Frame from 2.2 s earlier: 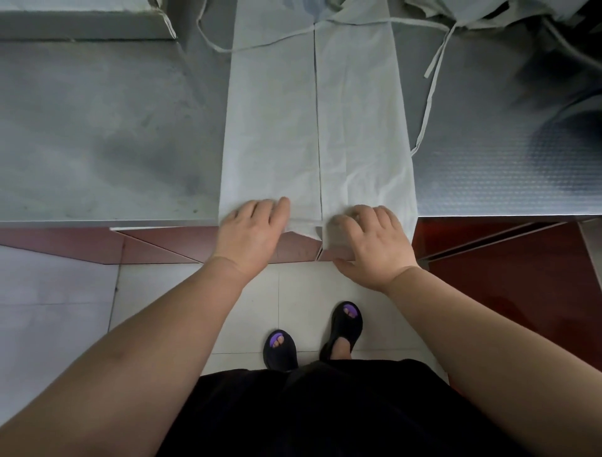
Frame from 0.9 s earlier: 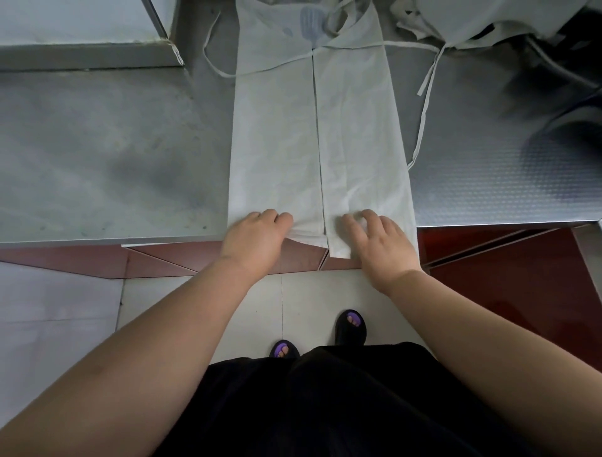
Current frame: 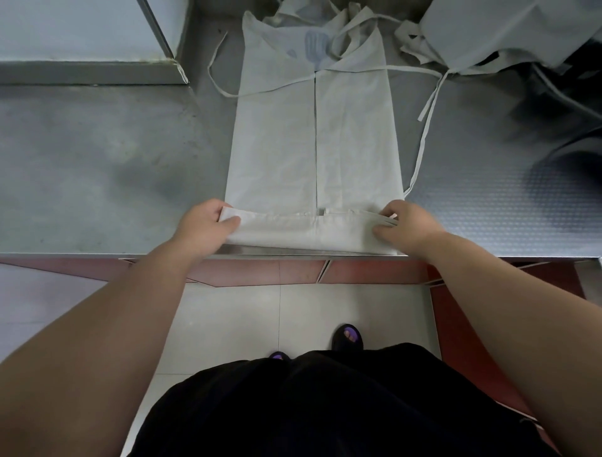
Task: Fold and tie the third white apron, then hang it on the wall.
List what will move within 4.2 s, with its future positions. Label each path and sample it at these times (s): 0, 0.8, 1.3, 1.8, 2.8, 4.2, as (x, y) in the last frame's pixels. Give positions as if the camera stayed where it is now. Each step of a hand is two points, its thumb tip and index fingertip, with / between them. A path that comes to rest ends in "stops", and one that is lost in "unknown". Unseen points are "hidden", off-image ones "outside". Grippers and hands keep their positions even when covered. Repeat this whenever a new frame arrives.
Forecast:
white apron with utensil print: (315, 141) (316, 143) (317, 143) (320, 135) (318, 119) (320, 105)
left hand: (236, 216)/(237, 212) (234, 213)/(227, 223) (232, 220)/(224, 216) (265, 254)/(260, 219) (238, 196)/(225, 193) (240, 168)/(229, 174)
right hand: (375, 226)/(376, 223) (375, 222)/(381, 223) (375, 220)/(384, 215) (372, 243)/(369, 233) (403, 203)/(404, 182) (396, 185)/(409, 174)

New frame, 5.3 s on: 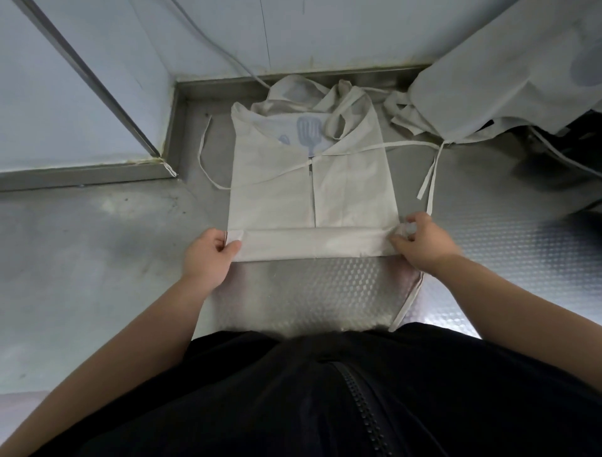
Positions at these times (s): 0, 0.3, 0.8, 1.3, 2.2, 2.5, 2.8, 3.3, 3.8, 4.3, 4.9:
white apron with utensil print: (312, 179) (313, 179) (312, 177) (310, 163) (312, 178) (312, 177) (312, 175) (309, 224) (310, 248) stops
left hand: (237, 242)/(230, 247) (228, 248)/(240, 242) (249, 263)/(248, 235) (238, 215)/(226, 212) (242, 219)/(238, 207) (240, 229)/(253, 204) (273, 244)/(263, 211) (265, 300)/(260, 263) (258, 308)/(276, 266) (246, 263)/(237, 239) (219, 266)/(203, 257)
right hand: (391, 234)/(405, 221) (392, 237)/(379, 218) (380, 244)/(387, 221) (395, 208)/(394, 197) (380, 209)/(396, 201) (359, 238)/(367, 208) (366, 223)/(367, 207) (364, 280)/(369, 255) (374, 269)/(358, 233) (374, 252)/(372, 234) (373, 274)/(371, 241)

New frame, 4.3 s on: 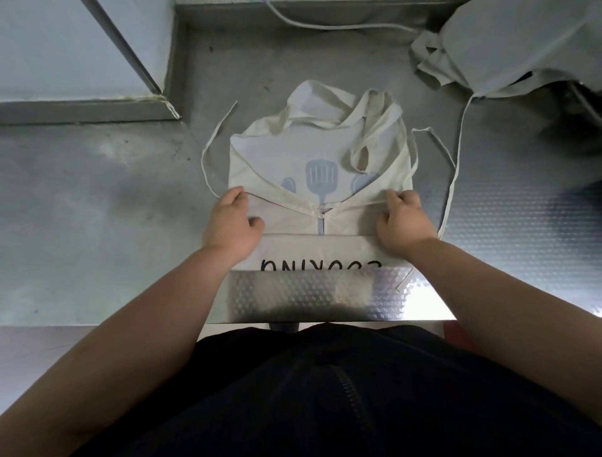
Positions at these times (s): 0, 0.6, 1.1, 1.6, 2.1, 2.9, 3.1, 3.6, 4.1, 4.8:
white apron with utensil print: (321, 196) (322, 198) (319, 198) (321, 199) (322, 202) (316, 182) (315, 182) (320, 205) (319, 220) (313, 220)
left hand: (254, 215)/(244, 189) (227, 216)/(210, 206) (274, 248)/(278, 242) (266, 240)/(252, 205) (273, 289)/(268, 236) (225, 223)/(220, 213) (260, 230)/(259, 216) (253, 237)/(245, 235) (247, 232)/(238, 222) (266, 244)/(275, 235)
right hand: (386, 210)/(386, 192) (384, 233)/(384, 199) (411, 217)/(414, 218) (383, 239)/(381, 225) (389, 266)/(388, 249) (400, 215)/(416, 204) (363, 240)/(375, 207) (386, 233)/(396, 233) (385, 239)/(398, 238) (357, 213)/(360, 222)

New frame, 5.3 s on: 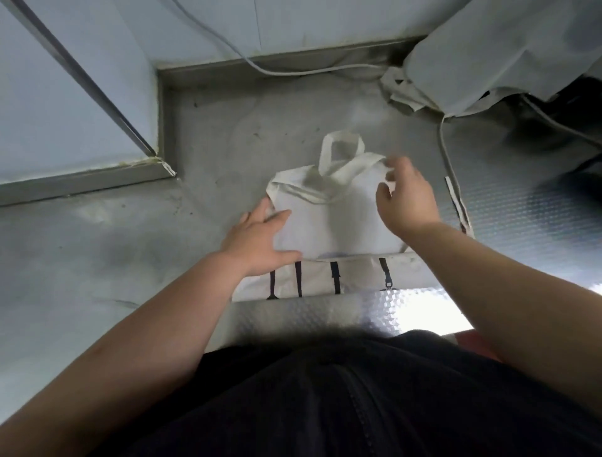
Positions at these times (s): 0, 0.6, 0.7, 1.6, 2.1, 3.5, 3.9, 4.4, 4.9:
white apron with utensil print: (334, 240) (331, 230) (331, 230) (327, 223) (328, 231) (341, 202) (335, 200) (332, 187) (331, 187)
left hand: (300, 250)/(289, 205) (270, 178)/(271, 154) (271, 172)/(266, 142) (307, 253)/(309, 246) (319, 311)/(310, 272) (314, 215)/(305, 220) (292, 212)/(306, 201) (295, 190)/(286, 195) (312, 207)/(311, 177)
right hand: (388, 183)/(385, 160) (369, 136)/(384, 104) (371, 136)/(388, 105) (373, 240)/(373, 234) (362, 305)/(370, 264) (375, 218)/(388, 218) (374, 208)/(373, 204) (370, 184)/(383, 183) (350, 188)/(358, 185)

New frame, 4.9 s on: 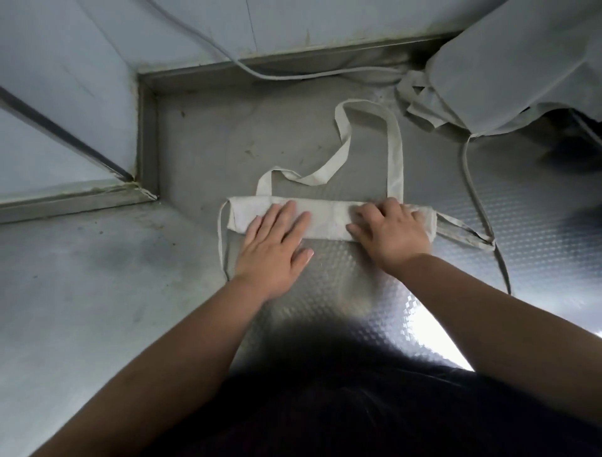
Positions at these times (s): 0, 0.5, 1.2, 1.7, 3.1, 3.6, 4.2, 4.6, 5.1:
white apron with utensil print: (329, 219) (323, 216) (346, 218) (362, 217) (331, 222) (327, 223) stops
left hand: (306, 242)/(307, 207) (260, 214)/(223, 218) (302, 230)/(305, 214) (292, 223)/(309, 192) (320, 223)/(321, 211) (320, 204)/(324, 206) (327, 217)/(343, 209) (317, 211)/(327, 209) (310, 209)/(317, 212)
right hand: (351, 222)/(361, 215) (348, 217)/(357, 203) (357, 222)/(366, 204) (392, 201)/(393, 223) (334, 226)/(327, 223) (327, 215)/(321, 224) (323, 211)/(341, 231) (327, 212)/(327, 224) (324, 222)/(314, 212)

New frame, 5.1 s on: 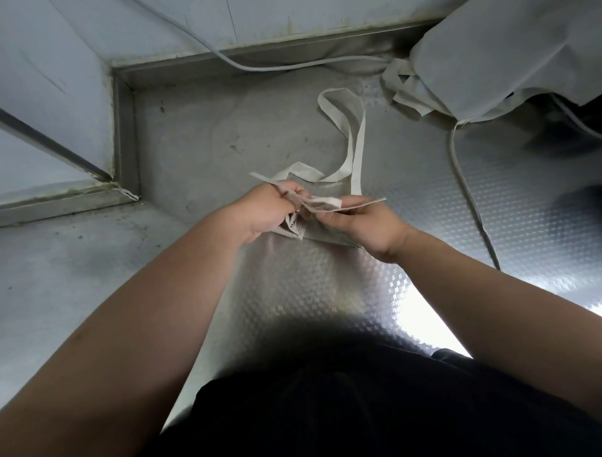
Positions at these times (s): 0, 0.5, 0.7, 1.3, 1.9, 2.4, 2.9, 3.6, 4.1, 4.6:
left hand: (300, 203)/(308, 205) (308, 208)/(312, 202) (311, 207)/(312, 203) (302, 212)/(315, 210) (296, 201)/(303, 192) (298, 196)/(305, 186) (296, 201)/(303, 195) (284, 191)/(291, 202) (295, 200)/(299, 211) (288, 201)/(294, 216)
right hand: (314, 216)/(304, 206) (304, 205)/(315, 205) (295, 206)/(297, 212) (294, 207)/(295, 210) (299, 205)/(293, 214) (299, 196)/(306, 199) (344, 186)/(336, 196) (315, 221)/(325, 221) (317, 240)/(331, 241) (332, 210)/(339, 219)

